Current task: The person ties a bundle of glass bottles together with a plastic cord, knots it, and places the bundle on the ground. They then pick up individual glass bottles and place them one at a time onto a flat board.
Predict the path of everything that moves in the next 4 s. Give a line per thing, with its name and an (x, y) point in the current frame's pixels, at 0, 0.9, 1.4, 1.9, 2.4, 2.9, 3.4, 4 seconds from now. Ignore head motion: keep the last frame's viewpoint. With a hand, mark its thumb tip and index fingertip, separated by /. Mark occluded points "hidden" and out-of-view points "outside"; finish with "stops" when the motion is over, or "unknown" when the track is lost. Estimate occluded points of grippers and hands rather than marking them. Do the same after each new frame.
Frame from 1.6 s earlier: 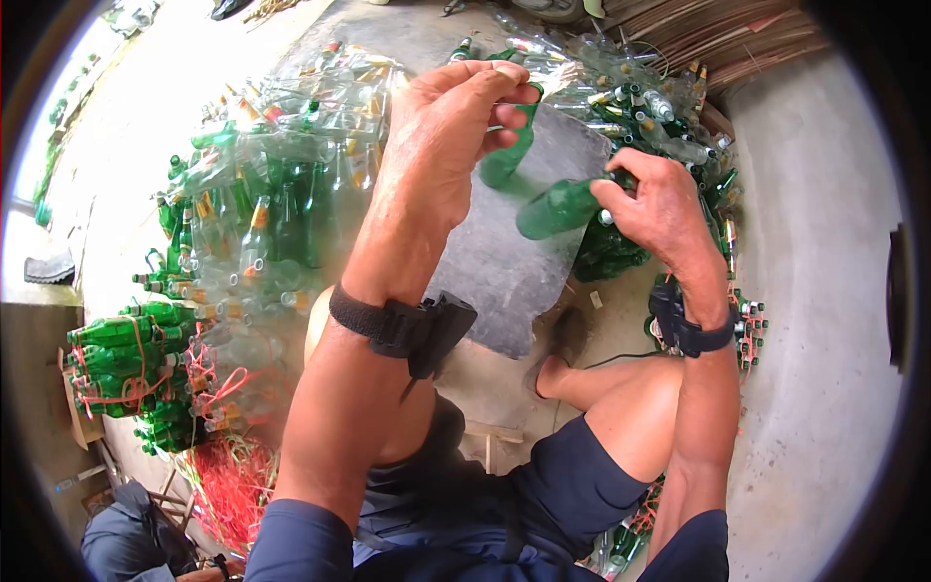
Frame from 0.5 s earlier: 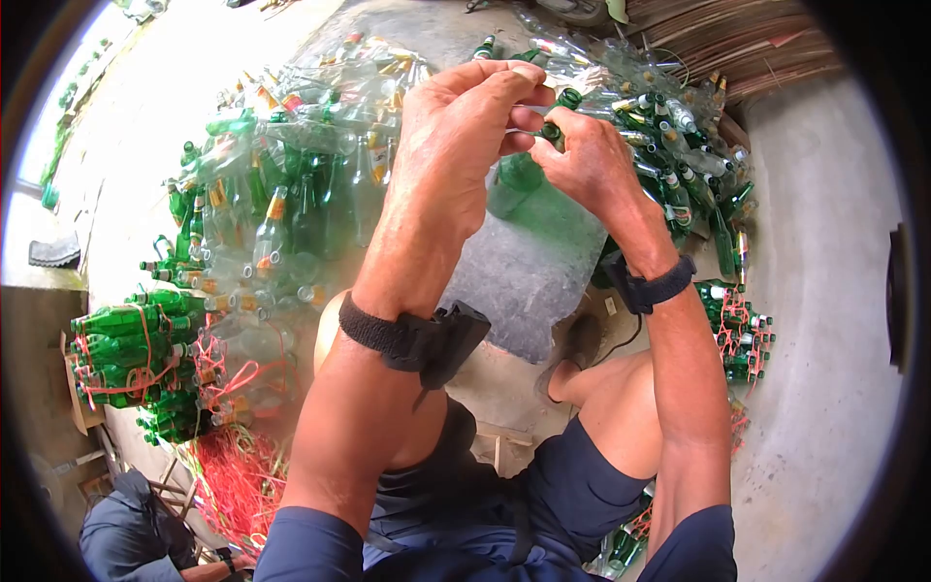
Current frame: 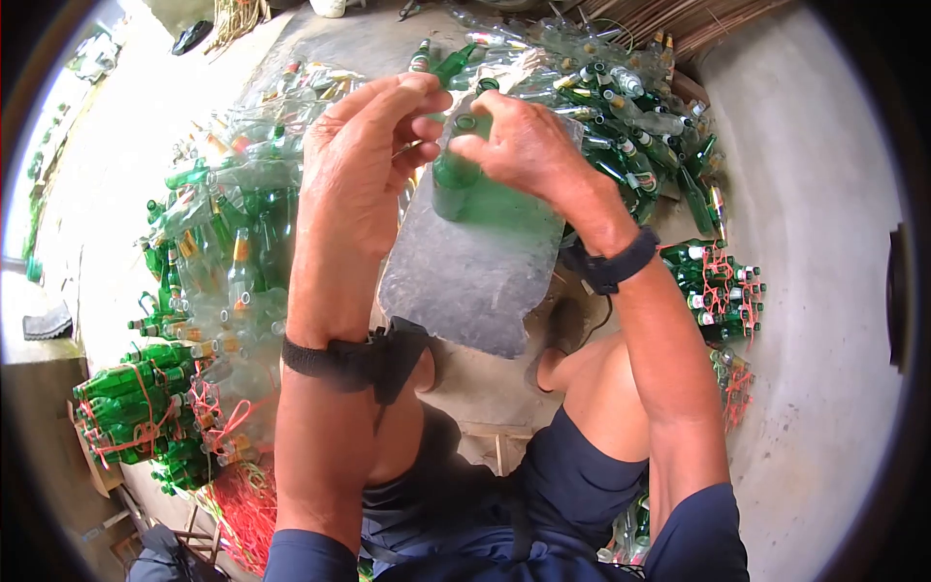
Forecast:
green glass bottle: hidden (595, 249) (595, 249) (595, 253) (618, 276) (572, 259) (463, 226) (432, 213)
left hand: (409, 78)/(430, 80) (431, 78)/(450, 81) (453, 79)/(469, 86) (464, 83)/(481, 88) (482, 83)/(494, 88) (466, 81)/(481, 89) (429, 75)/(444, 83) (404, 77)/(424, 84)
right hand: (466, 134)/(483, 119) (630, 216)/(626, 213) (618, 249)/(624, 236) (619, 252)/(627, 246) (648, 266)/(655, 260) (629, 243)/(638, 233) (496, 202)/(512, 193) (448, 193)/(467, 187)

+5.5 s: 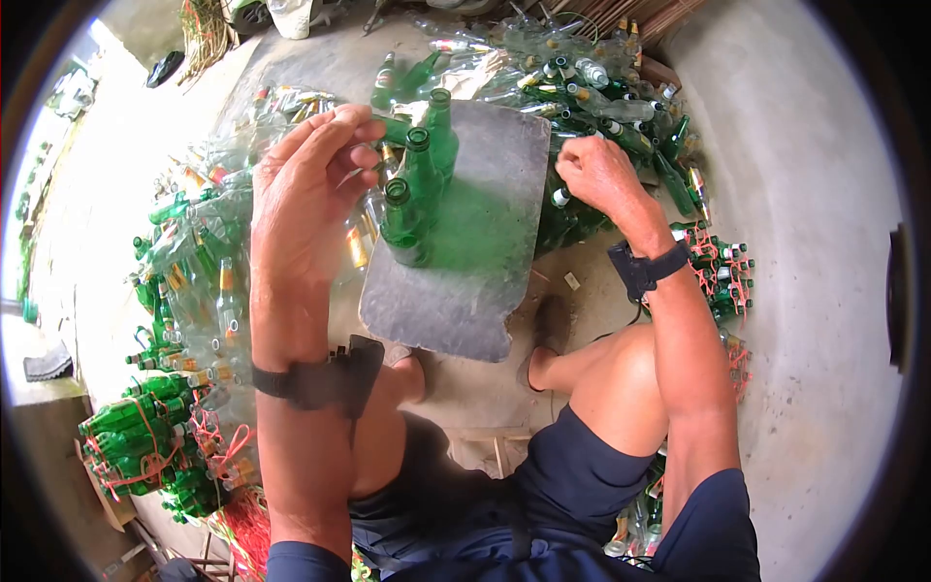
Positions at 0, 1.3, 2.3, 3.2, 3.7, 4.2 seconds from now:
green glass bottle: (564, 230) (555, 239) (520, 185) (482, 167) (477, 164) (476, 161)
left hand: (342, 114)/(363, 108) (360, 106)/(380, 106) (363, 101)/(383, 101) (352, 104)/(370, 105) (353, 108)/(375, 108) (361, 109)/(377, 109)
right hand: (563, 159)/(562, 163) (574, 235)/(580, 229) (556, 147)/(574, 151) (503, 128)/(519, 126) (494, 126)/(509, 119) (495, 135)/(500, 117)

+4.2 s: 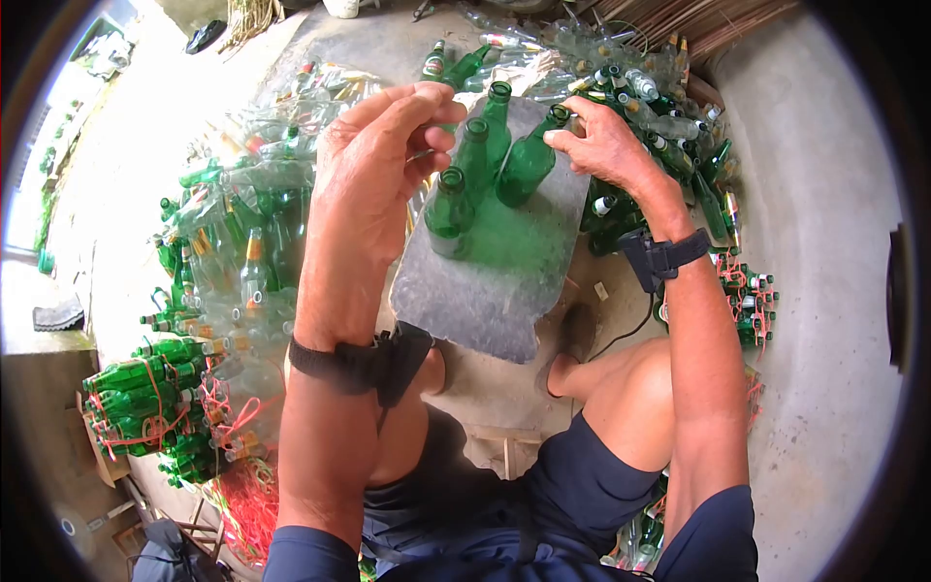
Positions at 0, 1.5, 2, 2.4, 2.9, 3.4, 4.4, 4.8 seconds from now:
green glass bottle: hidden (617, 243) (633, 264) (622, 248) (539, 215) (514, 202) stops
right hand: (551, 136)/(556, 118) (639, 247)/(645, 233) (670, 247)/(672, 239) (671, 230)/(676, 222) (571, 195)/(587, 186) (539, 178)/(553, 164) (534, 169)/(541, 159) (532, 168)/(534, 152)

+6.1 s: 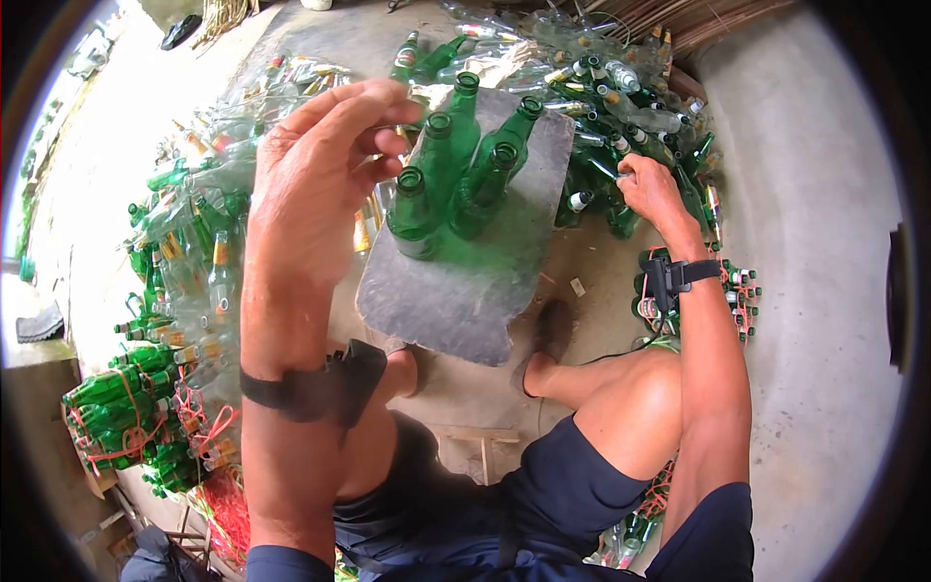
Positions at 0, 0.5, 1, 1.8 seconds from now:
left hand: (379, 89)/(400, 92) (389, 89)/(416, 95) (410, 92)/(433, 98) (422, 89)/(437, 96)
right hand: (623, 178)/(621, 172) (614, 211)/(621, 194) (605, 205)/(612, 195) (654, 224)/(658, 213)

